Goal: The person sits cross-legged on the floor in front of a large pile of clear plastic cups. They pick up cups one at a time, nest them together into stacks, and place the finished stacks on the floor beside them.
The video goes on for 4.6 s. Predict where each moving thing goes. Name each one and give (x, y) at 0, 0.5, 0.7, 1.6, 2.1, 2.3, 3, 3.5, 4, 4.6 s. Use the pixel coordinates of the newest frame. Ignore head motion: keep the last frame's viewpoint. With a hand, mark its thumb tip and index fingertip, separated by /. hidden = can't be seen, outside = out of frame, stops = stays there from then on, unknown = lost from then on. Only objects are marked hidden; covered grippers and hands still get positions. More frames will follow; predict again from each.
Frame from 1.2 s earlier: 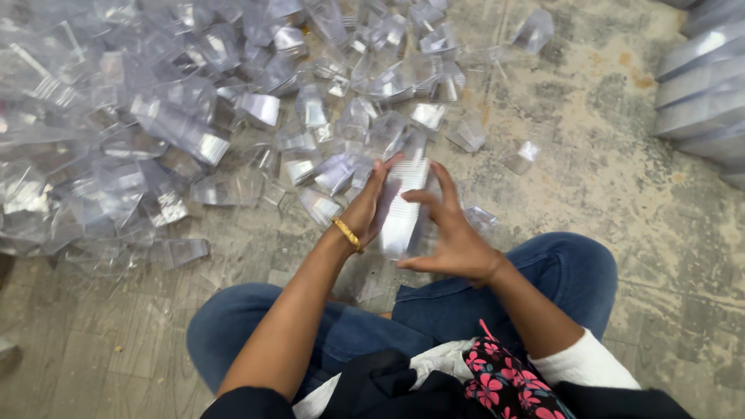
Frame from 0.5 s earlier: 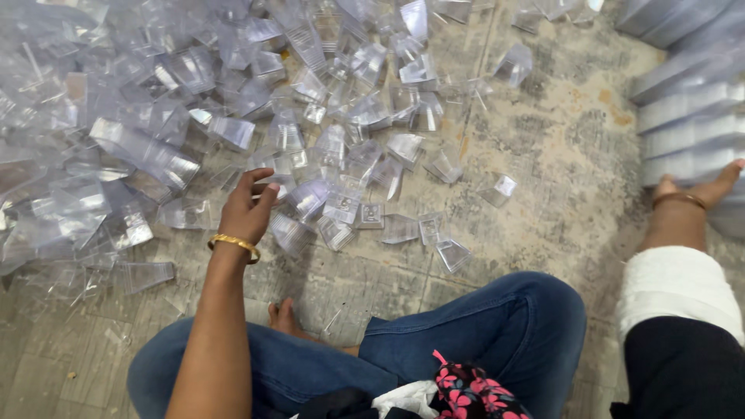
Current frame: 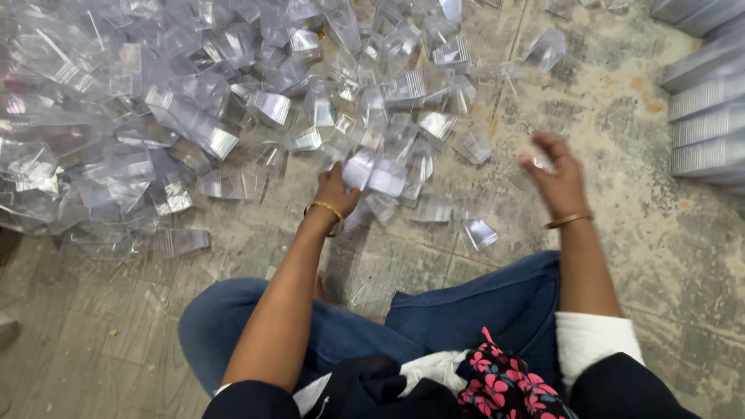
stack of clear plastic cups: (359, 170) (363, 167) (364, 173) (358, 178) (364, 173) (363, 177) (384, 210) (371, 205) stops
short stack of clear cups: (388, 177) (388, 177) (388, 177) (388, 177) (388, 177) (406, 180) (376, 201) hidden hidden hidden
clear plastic cup: (433, 208) (438, 212) (412, 230) hidden hidden hidden hidden hidden hidden hidden
left hand: (358, 187)/(335, 156) (358, 168)/(356, 145) (413, 195)/(414, 175) (361, 173)/(354, 170) (390, 186)/(384, 174) (368, 160)/(358, 155) (401, 201)/(395, 175) (381, 178)/(372, 182) (380, 175)/(378, 170) (379, 168)/(378, 163)
right hand: (525, 161)/(536, 138) (439, 197)/(451, 190) (430, 204)/(425, 198) (405, 199)/(396, 185) (419, 187)/(418, 180) (431, 173)/(429, 171) (427, 195)/(419, 192) (447, 155)/(447, 140) (458, 124)/(470, 114) (421, 149)/(417, 139)

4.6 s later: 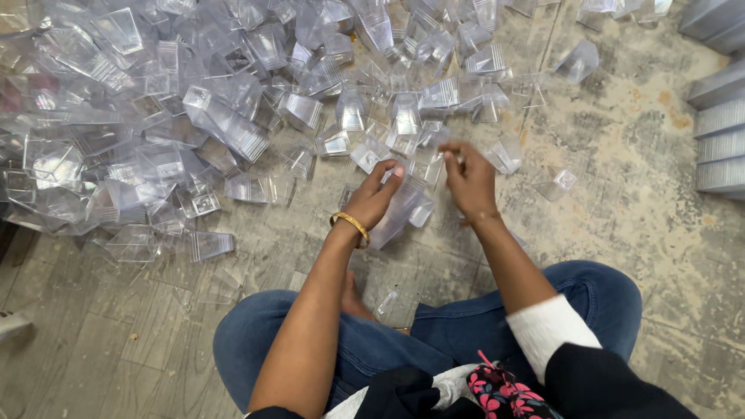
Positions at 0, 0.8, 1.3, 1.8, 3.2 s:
clear plastic cup: (405, 116) (404, 117) (411, 176) hidden hidden
left hand: (402, 173)/(398, 167) (394, 171)/(389, 172) (395, 168)/(397, 158) (389, 159)/(411, 150) (405, 166)/(406, 136)
right hand: (444, 154)/(440, 145) (419, 122)/(422, 116) (429, 179)/(426, 168) (450, 177)/(439, 165) (432, 169)/(457, 131)

